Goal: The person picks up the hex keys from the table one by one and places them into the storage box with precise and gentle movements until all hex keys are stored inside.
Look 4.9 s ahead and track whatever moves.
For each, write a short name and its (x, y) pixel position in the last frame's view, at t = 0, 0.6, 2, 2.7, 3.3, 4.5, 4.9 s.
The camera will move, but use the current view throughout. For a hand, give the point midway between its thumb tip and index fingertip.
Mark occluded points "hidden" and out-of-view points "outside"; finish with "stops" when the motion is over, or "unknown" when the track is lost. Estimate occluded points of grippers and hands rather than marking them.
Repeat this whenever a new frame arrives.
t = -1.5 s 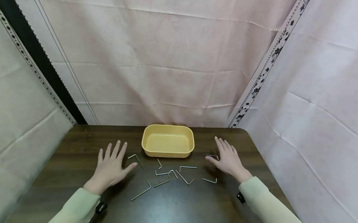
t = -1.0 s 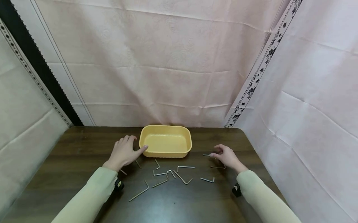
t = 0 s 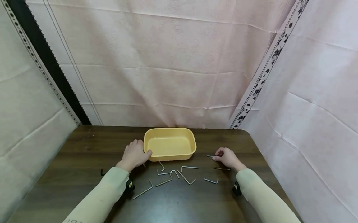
small silver hex key: (213, 156) (212, 157) (193, 137) (173, 141) (173, 145) stops
left hand: (145, 149) (146, 143) stops
right hand: (213, 157) (214, 158) (194, 138) (175, 142) (175, 146) (206, 146) (217, 157)

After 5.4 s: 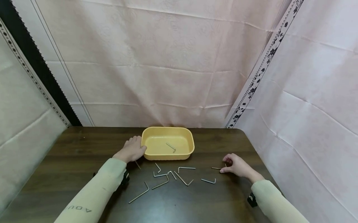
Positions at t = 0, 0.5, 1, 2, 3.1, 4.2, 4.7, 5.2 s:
brass-colored hex key: (219, 168) (218, 165) (214, 160) (213, 151) (176, 138) (163, 147) (166, 150) (166, 150)
right hand: (220, 166) (218, 163) (215, 160) (213, 153) (177, 140) (165, 147) (170, 137) (196, 146)

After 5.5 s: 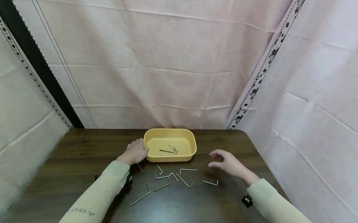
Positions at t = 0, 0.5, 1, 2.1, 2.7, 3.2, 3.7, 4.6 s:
silver hex key: (211, 183) (211, 183) (210, 183) (210, 176) (207, 156) (190, 147) (178, 141) (176, 145)
right hand: (208, 159) (212, 179) (211, 184) (211, 179) (208, 157) (191, 149) (178, 143) (176, 144)

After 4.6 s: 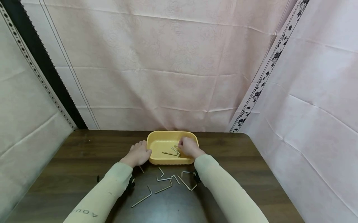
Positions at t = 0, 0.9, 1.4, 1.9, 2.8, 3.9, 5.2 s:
long silver hex key: (189, 172) (189, 172) (189, 172) (189, 172) (188, 172) (190, 162) (177, 141)
right hand: (178, 146) (185, 145) (200, 161) (195, 171) (192, 173) (195, 164) (181, 143)

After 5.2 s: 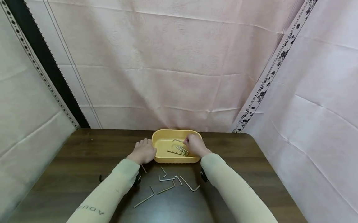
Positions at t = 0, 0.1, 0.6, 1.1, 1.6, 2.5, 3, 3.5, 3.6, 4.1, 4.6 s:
right hand: (183, 143) (184, 143) (184, 145) (183, 146) (182, 147) (187, 145) (191, 164) (187, 180) (186, 183) (188, 187) (193, 184)

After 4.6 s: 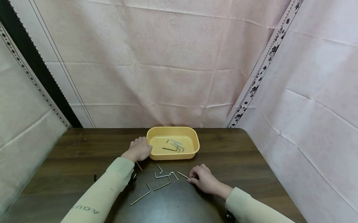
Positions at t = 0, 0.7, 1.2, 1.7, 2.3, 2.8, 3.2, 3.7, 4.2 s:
long brass-colored hex key: (185, 177) (187, 171) (190, 154) (184, 146) (172, 142) (169, 144) (168, 146) stops
right hand: (189, 180) (190, 173) (191, 158) (185, 149) (173, 144) (171, 146) stops

